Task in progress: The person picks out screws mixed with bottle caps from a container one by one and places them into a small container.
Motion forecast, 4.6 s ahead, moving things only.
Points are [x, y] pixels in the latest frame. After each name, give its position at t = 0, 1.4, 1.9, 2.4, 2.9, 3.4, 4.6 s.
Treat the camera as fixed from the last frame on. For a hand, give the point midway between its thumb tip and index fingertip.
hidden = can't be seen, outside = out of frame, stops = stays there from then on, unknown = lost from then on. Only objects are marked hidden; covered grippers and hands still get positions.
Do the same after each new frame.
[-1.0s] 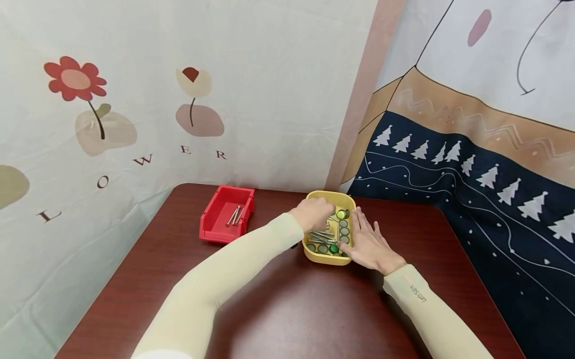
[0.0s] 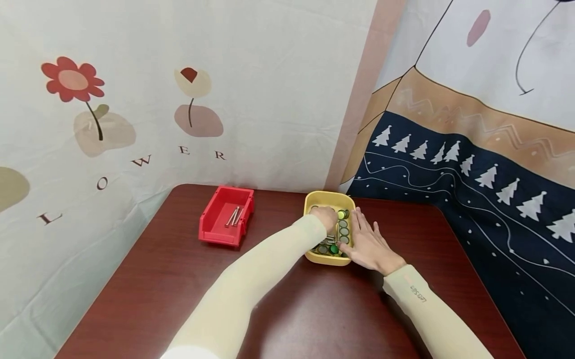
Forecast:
silver screw: hidden [323, 215] [310, 211] [289, 208] [274, 206] [256, 202] [239, 209]
left hand: [324, 227] [315, 218] [303, 213] [284, 210] [269, 207] [252, 204] [233, 206]

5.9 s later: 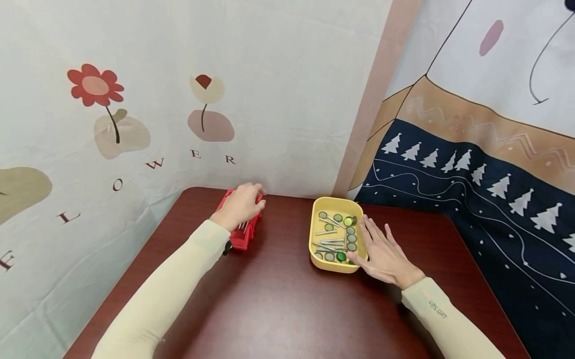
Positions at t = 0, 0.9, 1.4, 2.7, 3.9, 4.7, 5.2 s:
silver screw: hidden hidden hidden hidden [316, 210] [277, 202] [254, 199]
left hand: [257, 199] [317, 227] [325, 240] [326, 229] [312, 219] [272, 207] [250, 202]

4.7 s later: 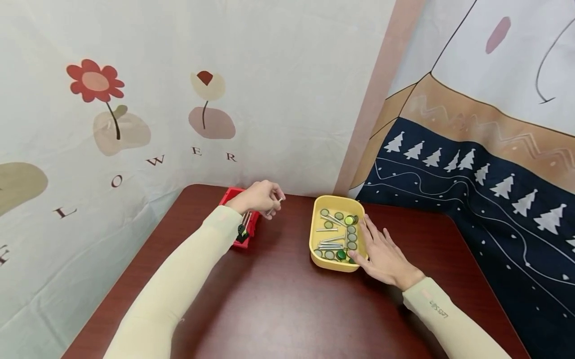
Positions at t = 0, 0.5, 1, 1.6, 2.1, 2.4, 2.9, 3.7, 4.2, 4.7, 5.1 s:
silver screw: [279, 200] [255, 197] [247, 204] [247, 216] hidden hidden hidden hidden hidden hidden hidden
left hand: [273, 205] [251, 200] [242, 207] [242, 206] [252, 195] [275, 198] [312, 213] [330, 237] stops

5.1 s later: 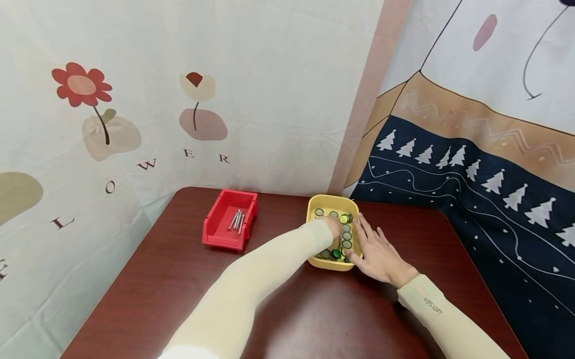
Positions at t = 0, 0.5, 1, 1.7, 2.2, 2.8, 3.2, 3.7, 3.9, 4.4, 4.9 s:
silver screw: hidden hidden hidden [326, 217] [309, 212] [281, 206] [262, 201] [244, 203] [243, 207] [241, 215] hidden
left hand: [326, 237] [323, 236] [319, 233] [322, 223] [305, 217] [276, 208] [257, 203] [239, 204] [237, 207] [236, 210] [235, 203]

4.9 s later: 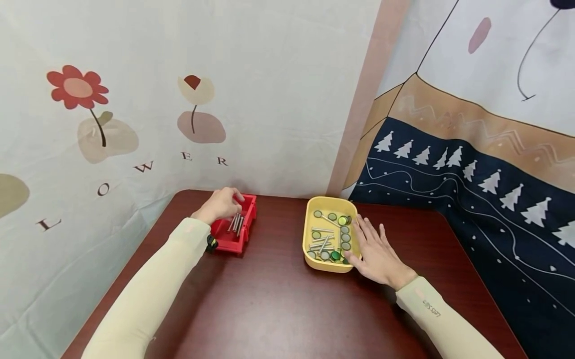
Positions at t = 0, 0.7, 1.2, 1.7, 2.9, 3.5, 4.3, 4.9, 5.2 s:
silver screw: hidden hidden hidden hidden hidden hidden [329, 220] [312, 211] [302, 211]
left hand: [233, 205] [248, 198] [284, 208] [318, 229] [326, 234] [323, 232] [325, 225] [308, 213] [296, 213]

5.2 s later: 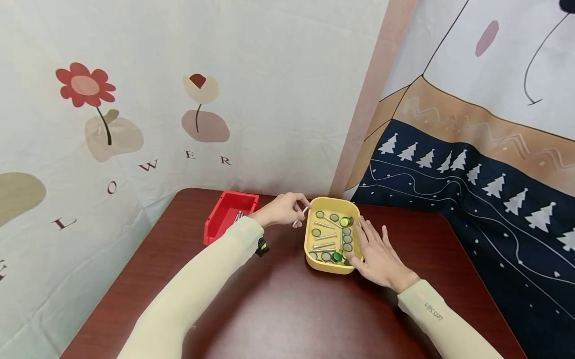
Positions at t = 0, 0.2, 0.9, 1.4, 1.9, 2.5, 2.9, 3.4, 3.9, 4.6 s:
silver screw: [305, 211] [297, 209] [270, 203] [247, 201] [244, 214] [243, 217] hidden hidden hidden hidden
left hand: [299, 213] [292, 212] [266, 205] [242, 201] [239, 211] [239, 211] [239, 205] [246, 200] [264, 203] [297, 214]

